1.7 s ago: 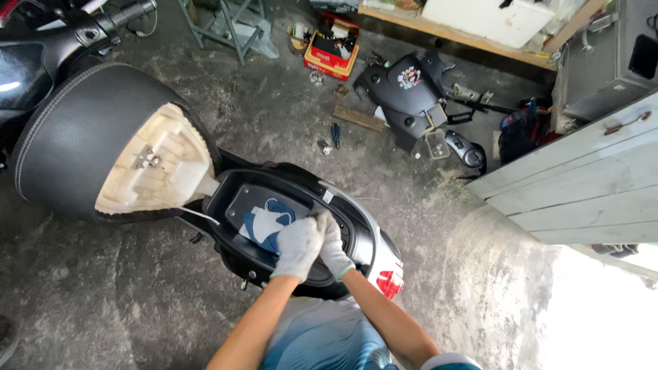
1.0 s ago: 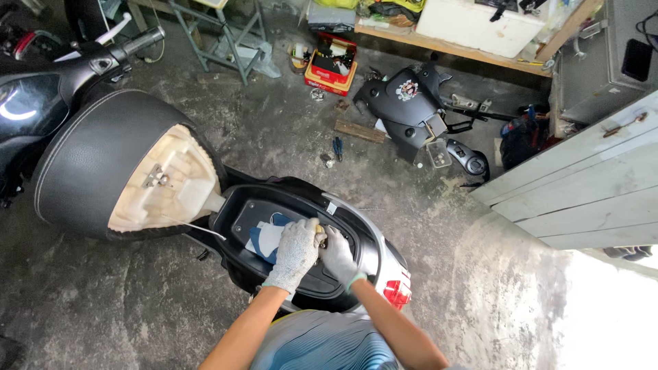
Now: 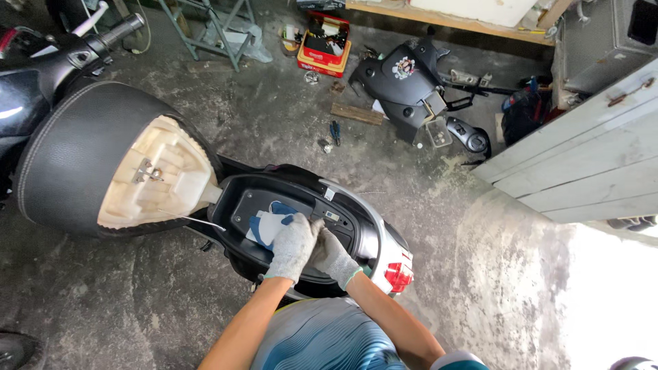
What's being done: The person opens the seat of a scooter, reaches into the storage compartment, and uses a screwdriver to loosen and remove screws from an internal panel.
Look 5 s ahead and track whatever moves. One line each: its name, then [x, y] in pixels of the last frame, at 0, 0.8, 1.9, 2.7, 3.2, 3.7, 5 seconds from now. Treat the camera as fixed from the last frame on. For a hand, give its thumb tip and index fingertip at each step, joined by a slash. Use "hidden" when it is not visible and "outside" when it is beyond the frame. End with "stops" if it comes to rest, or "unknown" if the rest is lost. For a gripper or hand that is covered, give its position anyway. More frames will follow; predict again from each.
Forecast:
left hand: [322, 224]/[305, 225] [324, 223]/[305, 231] [321, 248]/[324, 230] [311, 250]/[320, 233] [320, 239]/[303, 235] [315, 230]/[299, 230] [315, 230]/[295, 240]
right hand: [321, 225]/[308, 226] [322, 232]/[312, 229] [324, 236]/[314, 236] [319, 238]/[305, 240] [316, 236]/[304, 236] [321, 243]/[330, 233] [321, 245]/[327, 237]

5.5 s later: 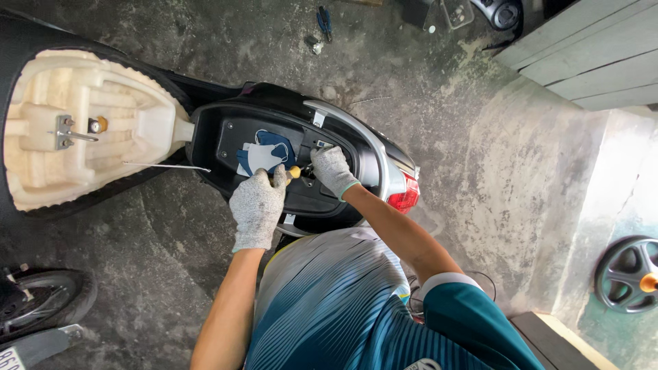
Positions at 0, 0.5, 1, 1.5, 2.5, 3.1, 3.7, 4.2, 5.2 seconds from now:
yellow-handled screwdriver: [293, 173] [291, 171] [292, 164] [315, 160] [328, 158] [317, 152] [199, 170] [209, 163] hidden
left hand: [283, 168]/[270, 189] [272, 174]/[266, 181] [287, 168]/[272, 171] [311, 161]/[296, 163] [321, 172]/[324, 144] [306, 167]/[304, 148] [201, 178]/[188, 172] [213, 169]/[201, 164] [221, 174]/[220, 169]
right hand: [320, 166]/[320, 157] [330, 186]/[335, 179] [337, 194]/[339, 188] [344, 170]/[360, 153] [348, 172]/[364, 148] [349, 169]/[366, 145] [352, 182]/[364, 163] [370, 191]/[406, 176] [375, 193]/[405, 177]

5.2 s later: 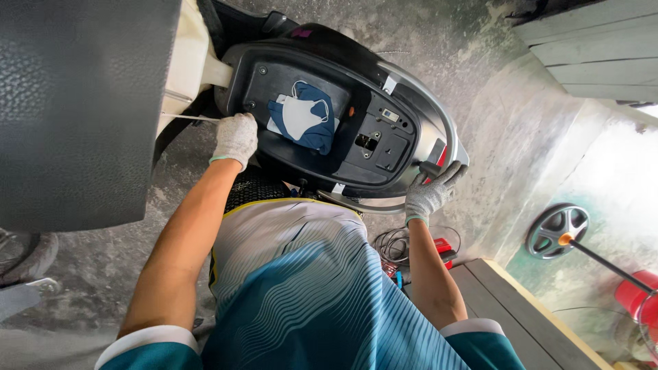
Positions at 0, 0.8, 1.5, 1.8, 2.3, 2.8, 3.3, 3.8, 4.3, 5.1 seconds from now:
yellow-handled screwdriver: hidden [245, 117] [247, 118] [253, 109] [251, 110] [249, 112] [245, 122] hidden hidden [235, 98]
black and silver scooter: [241, 82] [240, 82] [242, 81] [243, 75] [246, 80] [245, 79] [247, 90] [252, 85] [237, 71] [240, 67]
left hand: [248, 128]/[246, 122] [242, 127]/[242, 117] [248, 122]/[243, 123] [258, 121]/[254, 117] [247, 123]/[247, 112] [237, 100]/[251, 119] [232, 119]/[239, 115] [211, 101]/[220, 98] [189, 91]/[203, 92] [230, 88]/[224, 95]
right hand: [423, 171]/[462, 161] [423, 172]/[460, 159] [426, 169]/[462, 160] [424, 172]/[462, 160] [426, 173]/[463, 161] [426, 172]/[464, 162] [417, 155]/[448, 149] [232, 122]/[243, 105] [235, 113]/[240, 111] [250, 119]/[252, 114]

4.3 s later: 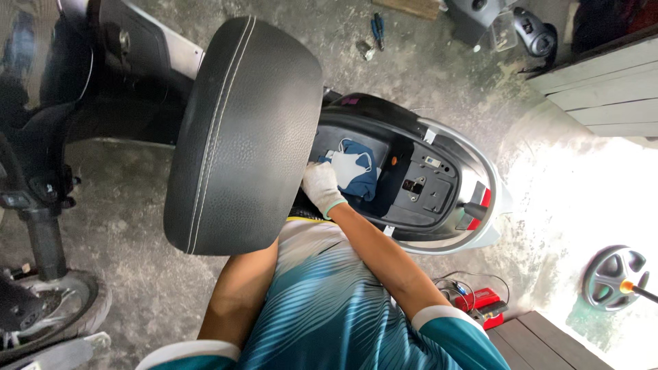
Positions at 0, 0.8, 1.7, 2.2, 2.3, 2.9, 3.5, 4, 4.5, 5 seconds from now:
yellow-handled screwdriver: hidden [302, 161] [299, 165] [297, 167] [296, 167] [305, 173] [297, 173] [301, 175] [305, 176] [298, 175]
left hand: [270, 157]/[280, 157] [300, 153]/[293, 158] [300, 160]/[300, 152] [299, 161]/[295, 170] [287, 163]/[300, 169] [307, 173]/[286, 175] [279, 168]/[295, 185] [298, 184]/[292, 170] [300, 172]/[285, 173] [288, 170]/[285, 182]
right hand: [305, 173]/[308, 171] [315, 177]/[314, 173] [385, 209]/[379, 208] [388, 209]/[381, 215] [393, 210]/[386, 215] [417, 221]/[409, 221] stops

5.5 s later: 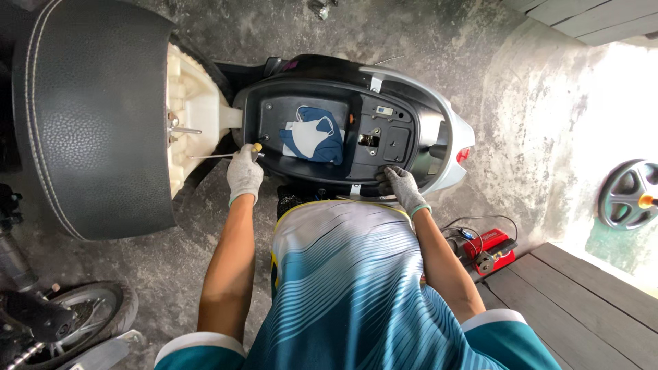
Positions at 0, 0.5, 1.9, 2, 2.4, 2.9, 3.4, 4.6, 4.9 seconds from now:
left hand: [255, 153]/[252, 147] [269, 159]/[253, 151] [247, 140]/[245, 135] [249, 135]/[243, 133] [258, 146]/[244, 124] [250, 141]/[238, 142] [257, 146]/[238, 138] [257, 150]/[243, 146] [255, 144]/[238, 151]

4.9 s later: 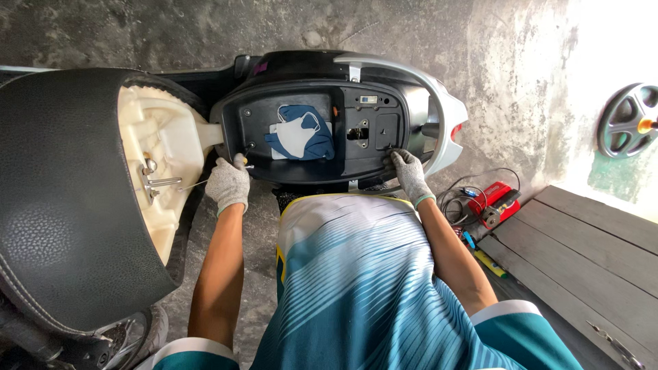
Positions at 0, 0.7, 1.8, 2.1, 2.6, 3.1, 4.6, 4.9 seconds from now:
yellow-handled screwdriver: [243, 160] [241, 160] [238, 131] [240, 126] [240, 125] [236, 123] [232, 122] hidden
black and silver scooter: [231, 132] [231, 131] [231, 131] [230, 131] [230, 131] [228, 128] [227, 111] [228, 107]
left hand: [242, 158]/[226, 168] [226, 158]/[233, 172] [239, 133]/[230, 133] [242, 127]/[233, 128] [242, 125]/[231, 126] [237, 120]/[222, 116] [231, 118]/[226, 121] [236, 125]/[239, 113]
right hand: [394, 154]/[387, 153] [393, 153]/[387, 152] [393, 153]/[387, 154] [393, 153]/[386, 154] [392, 152]/[386, 153] [394, 148]/[389, 147] [440, 101]/[455, 100] [442, 100]/[455, 100]

